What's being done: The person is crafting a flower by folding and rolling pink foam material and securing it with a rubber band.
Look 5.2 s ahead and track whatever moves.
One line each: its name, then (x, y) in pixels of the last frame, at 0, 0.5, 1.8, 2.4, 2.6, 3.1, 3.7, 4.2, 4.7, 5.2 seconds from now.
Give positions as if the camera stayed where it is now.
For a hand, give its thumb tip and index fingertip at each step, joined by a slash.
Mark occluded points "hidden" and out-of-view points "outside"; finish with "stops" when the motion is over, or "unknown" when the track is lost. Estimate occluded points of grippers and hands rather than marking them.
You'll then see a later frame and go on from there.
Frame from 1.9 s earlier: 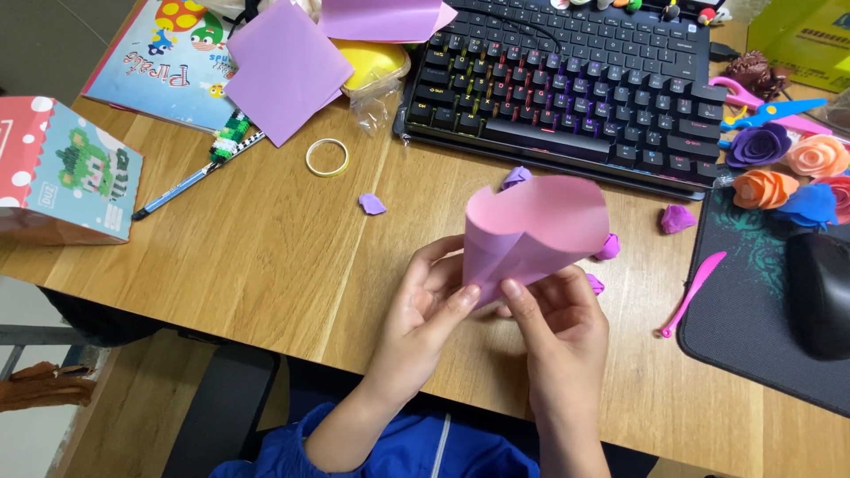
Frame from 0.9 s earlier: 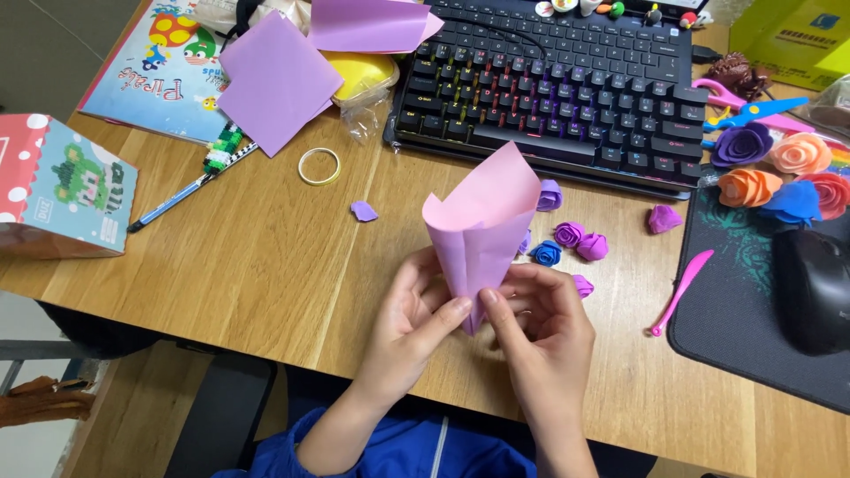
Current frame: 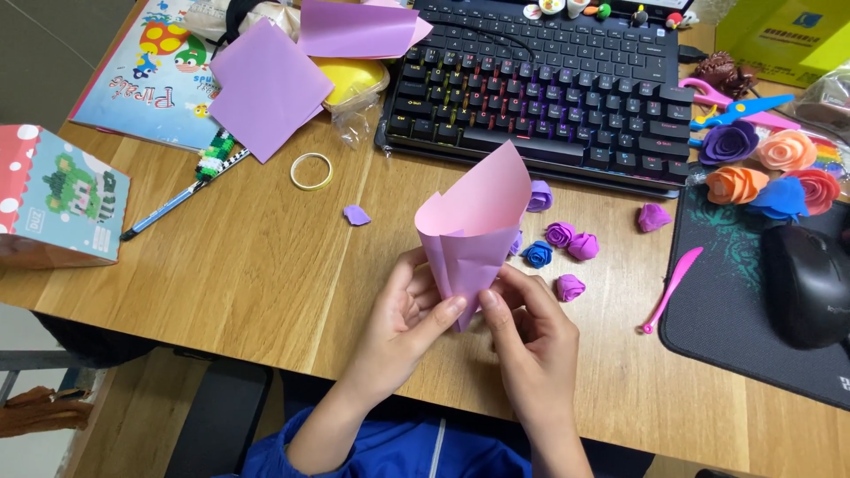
pink-purple foam sheet: (473, 232) (463, 230) (455, 216) (489, 232) (488, 248) (480, 233) (487, 247) (497, 265) (520, 272) (416, 365)
left hand: (460, 301)/(452, 251) (455, 299)/(455, 256) (449, 288)/(452, 254) (448, 298)/(470, 296) (452, 295)/(475, 257) (440, 290)/(441, 256) (446, 300)/(435, 245) (437, 302)/(399, 221) (429, 294)/(363, 218) (366, 236)/(390, 215)
right hand: (486, 295)/(487, 268) (492, 296)/(494, 261) (587, 367)/(557, 348) (495, 293)/(498, 270) (487, 301)/(483, 291) (476, 304)/(486, 274) (495, 299)/(489, 279) (499, 307)/(491, 279) (520, 308)/(566, 295) (450, 378)/(434, 373)

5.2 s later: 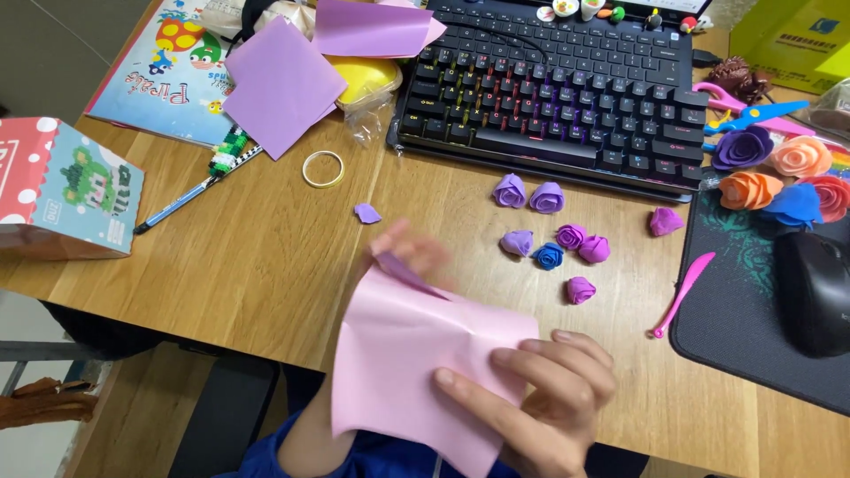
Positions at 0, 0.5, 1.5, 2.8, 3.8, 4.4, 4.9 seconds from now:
pink-purple foam sheet: (425, 365) (465, 356) (457, 308) (449, 286) (455, 286) (450, 294) (446, 303)
left hand: (376, 236)/(400, 215) (438, 405)/(435, 276) (438, 364)/(451, 327) (438, 348)/(437, 341) (428, 295)/(426, 248) (433, 348)/(410, 288) (404, 359)/(408, 313)
right hand: (461, 378)/(445, 373) (497, 380)/(490, 359) (503, 365)/(524, 314) (499, 353)/(493, 334) (458, 354)/(457, 308) (452, 371)/(461, 320) (467, 387)/(458, 343)

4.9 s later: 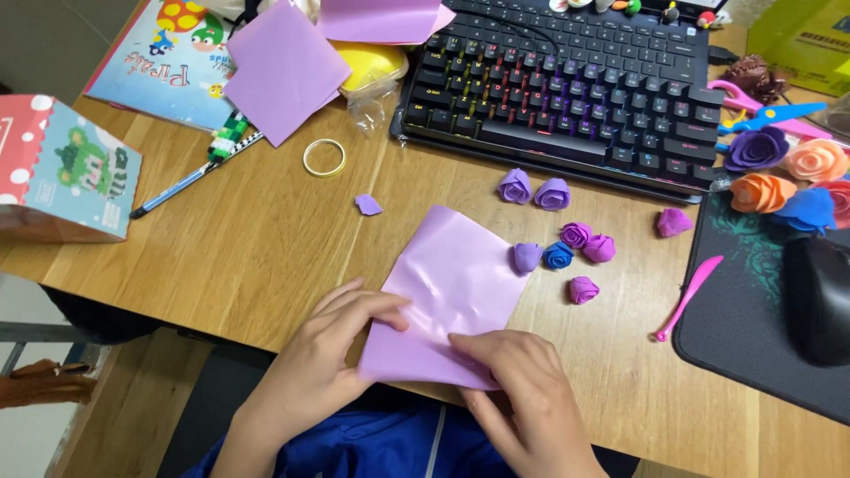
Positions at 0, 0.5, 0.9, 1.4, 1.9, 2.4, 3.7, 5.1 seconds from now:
lavender foam rose: (525, 256) (525, 256) (525, 256) (532, 230) (530, 230) (527, 231) (502, 218) (462, 238)
left hand: (400, 355)/(406, 307) (391, 361)/(411, 335) (394, 355)/(411, 328) (382, 356)/(409, 326) (386, 354)/(409, 325) (387, 353)/(410, 325) (401, 350)/(414, 329) (405, 357)/(425, 322)
right hand: (464, 385)/(456, 341) (465, 394)/(463, 343) (545, 272)/(561, 225) (517, 243)/(533, 204) (522, 247)/(538, 216) (525, 252)/(533, 222) (512, 238)/(510, 213) (475, 258)/(468, 227)

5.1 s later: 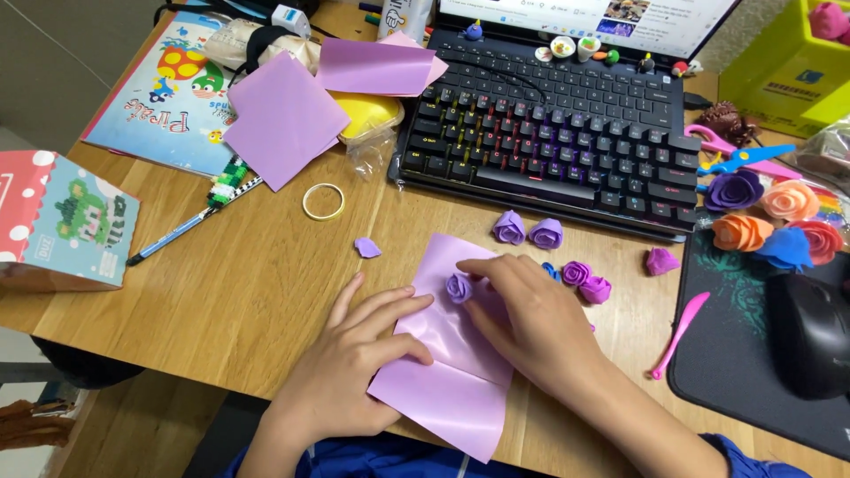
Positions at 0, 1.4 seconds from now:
pink-purple foam sheet: (449, 348) (436, 363)
lavender foam rose: (460, 287) (438, 293)
left hand: (404, 405)/(423, 369) (406, 345)/(376, 281)
right hand: (471, 303)/(464, 272) (440, 320)/(442, 281)

